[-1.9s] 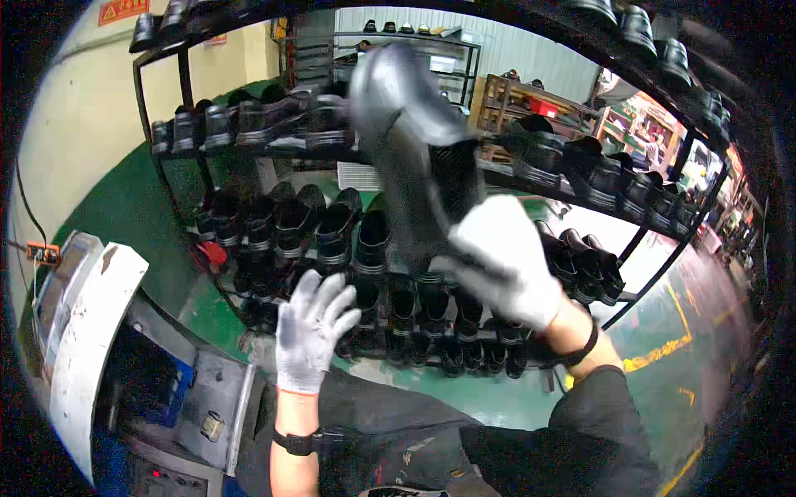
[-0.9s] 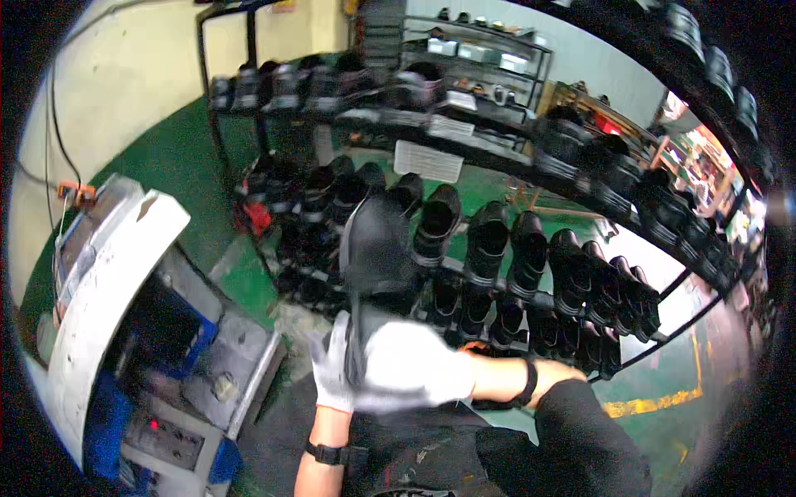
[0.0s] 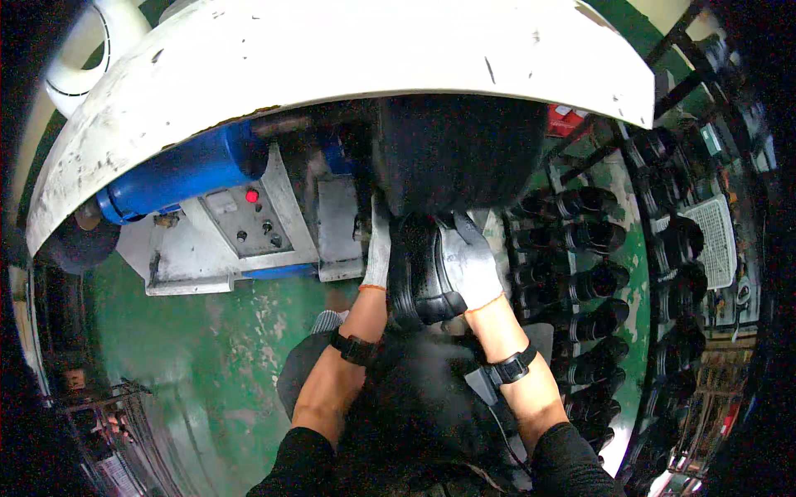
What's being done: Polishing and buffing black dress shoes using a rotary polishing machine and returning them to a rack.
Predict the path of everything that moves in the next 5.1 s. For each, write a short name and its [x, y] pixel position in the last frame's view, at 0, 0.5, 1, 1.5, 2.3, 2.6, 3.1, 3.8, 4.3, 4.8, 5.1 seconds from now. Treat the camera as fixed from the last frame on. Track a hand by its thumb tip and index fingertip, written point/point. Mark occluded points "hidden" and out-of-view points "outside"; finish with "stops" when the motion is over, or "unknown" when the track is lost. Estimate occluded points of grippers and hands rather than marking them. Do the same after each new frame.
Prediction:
black leather dress shoe: [420, 263] [392, 255] [407, 259] [395, 269] [431, 242] [381, 228] [348, 201] [479, 238] [469, 247] [457, 258] [468, 300]
left hand: [376, 190]/[404, 190] [331, 192]/[355, 185] [354, 185]/[372, 181] [386, 206]/[419, 203] [386, 173]/[405, 160] [342, 186]/[360, 167] [299, 178]/[325, 152] [471, 213]/[454, 188] [374, 209]/[394, 192] [407, 210]/[480, 207] [408, 225]/[502, 239]
right hand: [444, 225]/[424, 220] [435, 233]/[432, 217] [431, 222]/[433, 201] [460, 218]/[460, 192] [468, 230]/[450, 217] [432, 226]/[421, 201] [382, 214]/[383, 180] [500, 211]/[511, 226] [434, 223]/[447, 201] [436, 307]/[448, 279] [450, 392]/[464, 356]

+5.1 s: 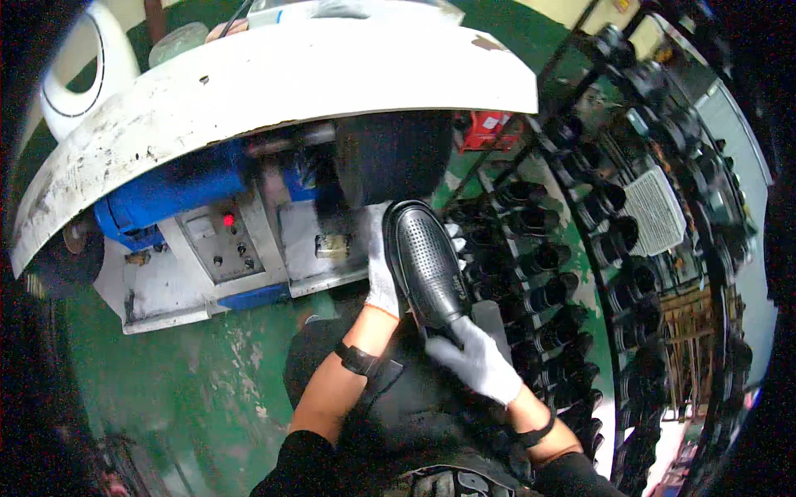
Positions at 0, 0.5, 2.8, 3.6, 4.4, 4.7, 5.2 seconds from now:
black leather dress shoe: [427, 267] [666, 297] hidden hidden hidden hidden hidden
black leather dress shoe: hidden [761, 293] [373, 247] [362, 232] [365, 255] [370, 246] [365, 231]
left hand: [371, 219]/[445, 220] [578, 255]/[623, 272] [328, 204]/[346, 197] [322, 205]/[334, 198] [332, 213]/[348, 210] [347, 205]/[360, 198] [328, 202]/[338, 190]
right hand: [429, 350]/[434, 321] [625, 436]/[647, 416] [387, 241]/[382, 226] [389, 229]/[388, 206] [411, 194]/[403, 183] [423, 220]/[419, 202] [400, 225]/[392, 204]

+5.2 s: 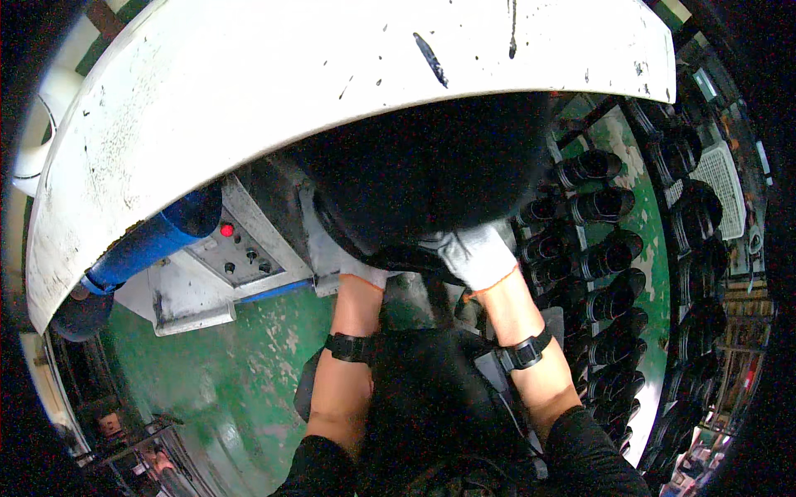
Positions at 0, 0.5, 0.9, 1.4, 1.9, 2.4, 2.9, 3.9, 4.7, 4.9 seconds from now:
black leather dress shoe: [386, 248] [331, 216] [434, 263] [431, 251] [430, 248] [467, 302] hidden hidden hidden hidden
black leather dress shoe: hidden hidden hidden hidden hidden hidden hidden hidden [415, 307] [405, 283]
left hand: [341, 195]/[355, 173] [299, 201]/[312, 174] [372, 204]/[383, 184] [388, 199]/[402, 185] [369, 218]/[405, 195] [392, 250]/[451, 231] [651, 354]/[680, 356] [544, 338]/[570, 343] [349, 236]/[398, 214] [337, 202]/[374, 192]
right hand: [437, 227]/[425, 196] [380, 225]/[373, 186] [447, 193]/[447, 159] [455, 200]/[453, 181] [404, 262]/[421, 232] [468, 377]/[462, 346] unknown

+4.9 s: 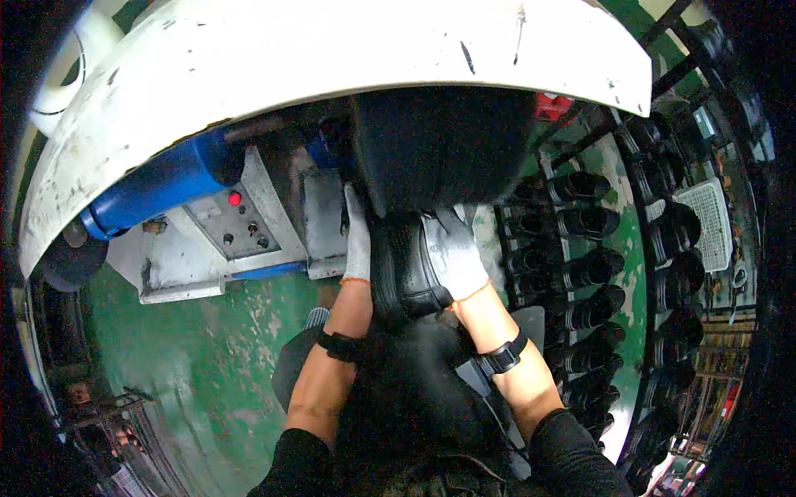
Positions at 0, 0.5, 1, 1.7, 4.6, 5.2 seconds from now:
black leather dress shoe: [404, 263] [392, 243] [399, 250] [390, 262] [446, 254] hidden
left hand: [350, 184]/[384, 181] [318, 144]/[335, 144] [348, 186]/[363, 173] [364, 208]/[400, 203] [399, 207]/[437, 196] [452, 271]/[502, 272]
right hand: [416, 217]/[393, 215] [421, 224]/[423, 195] [411, 212]/[412, 188] [439, 195]/[431, 172] [430, 281]/[441, 257] unknown

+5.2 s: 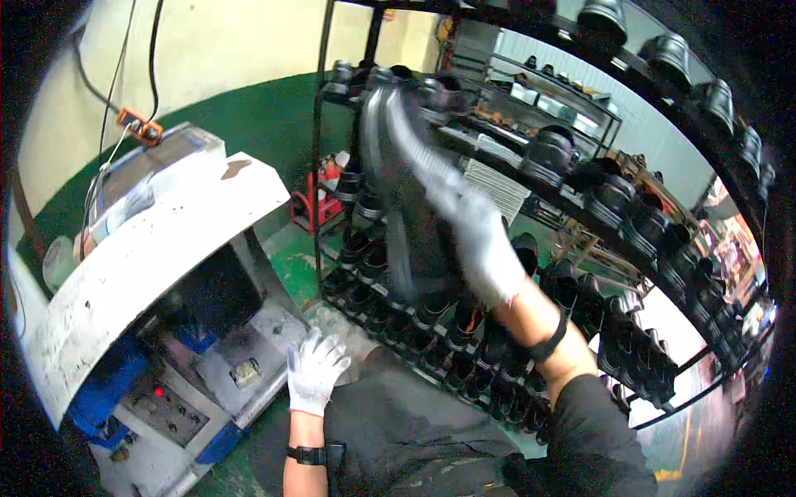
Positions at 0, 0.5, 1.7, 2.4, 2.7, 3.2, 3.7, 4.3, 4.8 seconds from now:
black leather dress shoe: [438, 96] [437, 98] [288, 371] [264, 365] [257, 365] [272, 366] [272, 377] [265, 361] [228, 363]
left hand: [286, 347]/[315, 329] [301, 346]/[325, 335] [245, 358]/[258, 342] [191, 331]/[205, 323] [195, 334]/[204, 320] [214, 339]/[234, 328] [219, 339]/[236, 328] [237, 342]/[244, 326] [204, 341]/[209, 322]
right hand: [433, 186]/[419, 154] [458, 74]/[465, 78] [287, 358]/[274, 355] [270, 337]/[266, 331] [269, 331]/[264, 323] [262, 320]/[256, 309] [278, 302]/[266, 303] [286, 309]/[275, 298] [270, 339]/[257, 329]

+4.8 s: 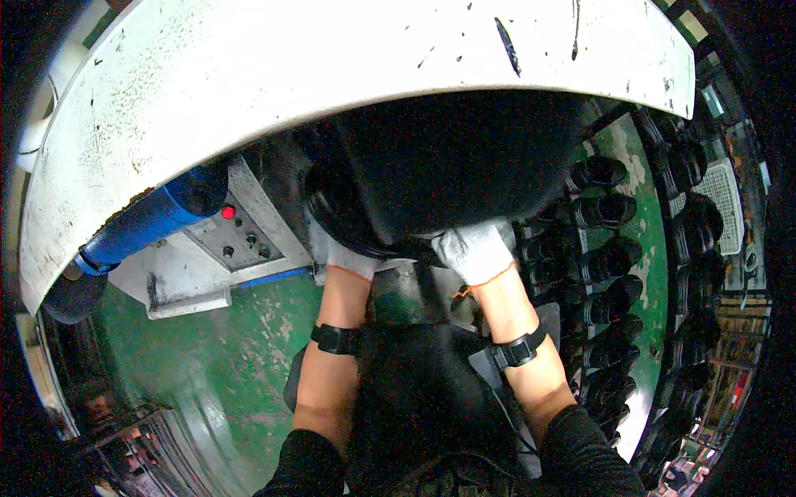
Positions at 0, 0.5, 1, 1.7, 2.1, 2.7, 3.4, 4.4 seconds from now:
black leather dress shoe: [361, 226] [360, 202] [489, 255] [445, 236] [474, 259] [717, 284] hidden hidden
left hand: [341, 178]/[366, 154] [322, 178]/[345, 154] [429, 185]/[448, 164] [390, 195]/[415, 174] [411, 219]/[460, 206] [582, 303]/[625, 273] [487, 271]/[513, 269] [405, 227]/[440, 216]
right hand: [443, 224]/[434, 199] [407, 207]/[412, 163] [481, 182]/[497, 168] [461, 250]/[472, 239] [532, 290]/[490, 251] [667, 429]/[680, 418] unknown

